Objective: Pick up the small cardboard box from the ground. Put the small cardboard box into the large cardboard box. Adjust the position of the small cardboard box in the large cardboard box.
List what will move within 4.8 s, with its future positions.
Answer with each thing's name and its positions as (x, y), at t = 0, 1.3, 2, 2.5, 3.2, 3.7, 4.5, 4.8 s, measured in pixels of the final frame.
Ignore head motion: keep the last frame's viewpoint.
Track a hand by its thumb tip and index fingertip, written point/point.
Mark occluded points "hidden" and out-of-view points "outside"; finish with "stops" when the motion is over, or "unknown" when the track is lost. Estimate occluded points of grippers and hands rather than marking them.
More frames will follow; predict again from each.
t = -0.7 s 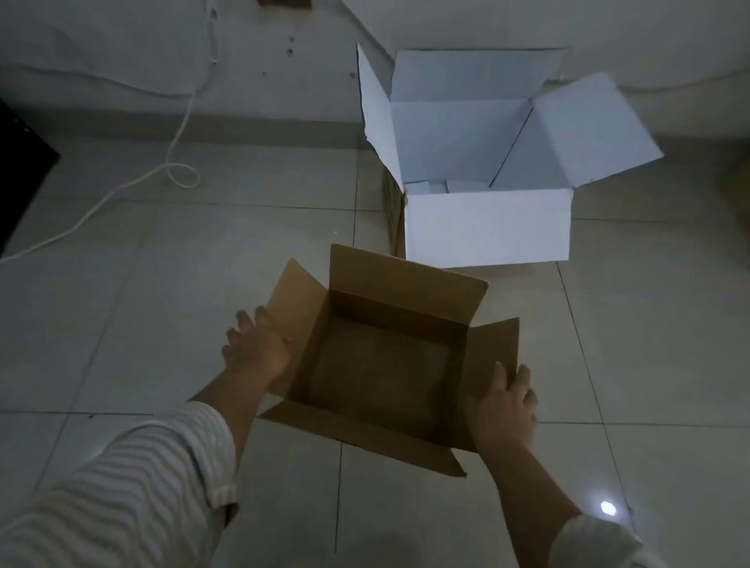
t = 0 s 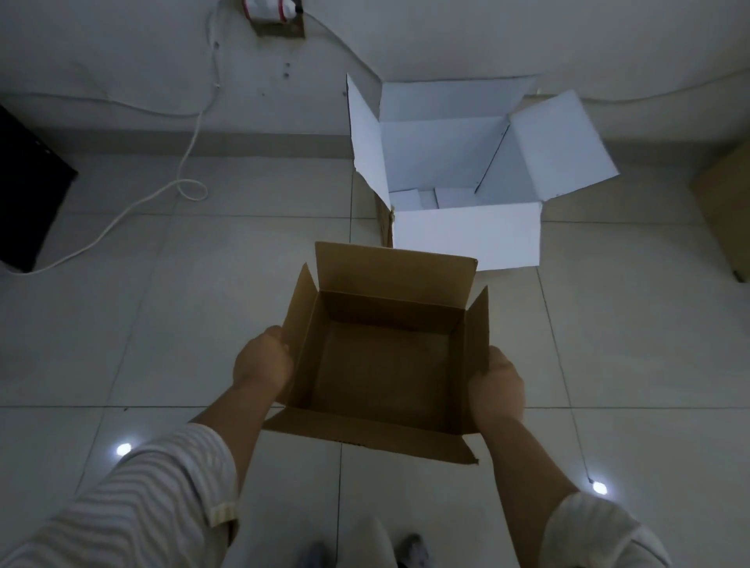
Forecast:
small brown cardboard box: (384, 357) outside (488, 129) (475, 163) (471, 171) (468, 170) (497, 169) (504, 173)
large cardboard box with white flaps: (459, 187) (459, 187) (459, 187) (459, 187) (459, 187) (465, 181) (495, 179) (500, 179)
left hand: (279, 343)/(278, 337) outside/(424, 10) (411, 133)/(410, 137) (409, 170)/(408, 168) (452, 206)/(437, 196) (449, 216)/(437, 206) (476, 216)/(466, 210) (481, 208)/(469, 209)
right hand: (485, 371)/(475, 362) outside (558, 119)/(555, 108) (534, 168)/(532, 146) (476, 209)/(475, 198) (475, 213)/(479, 209) (504, 215)/(510, 217) (507, 211)/(512, 211)

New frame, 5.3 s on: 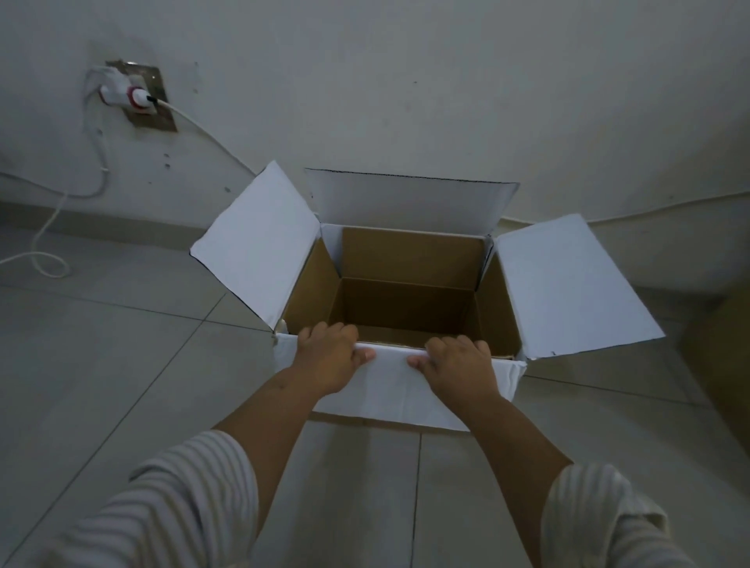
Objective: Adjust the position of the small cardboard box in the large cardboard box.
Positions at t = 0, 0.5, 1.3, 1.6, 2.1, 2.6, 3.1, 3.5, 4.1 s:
small brown cardboard box: (405, 294) (513, 299) (595, 288) (588, 287) (598, 287) (662, 297) (693, 290) (688, 278) (682, 271)
large cardboard box with white flaps: (404, 305) (536, 309) (637, 289) (624, 287) (642, 288) (725, 309) outside (743, 287) (736, 281)
left hand: (373, 345)/(358, 344) (481, 344)/(461, 341) (563, 340)/(541, 333) (566, 341)/(545, 333) (567, 336)/(547, 330) (637, 348)/(612, 341) (664, 340)/(648, 326) (656, 326)/(644, 312) (647, 317)/(638, 303)
right hand: (412, 352)/(426, 355) (523, 356)/(530, 358) (609, 344)/(613, 349) (611, 346)/(617, 352) (616, 340)/(619, 345) (685, 353)/(683, 354) (723, 338)/(723, 343) (711, 329)/(713, 323) (704, 320)/(706, 313)

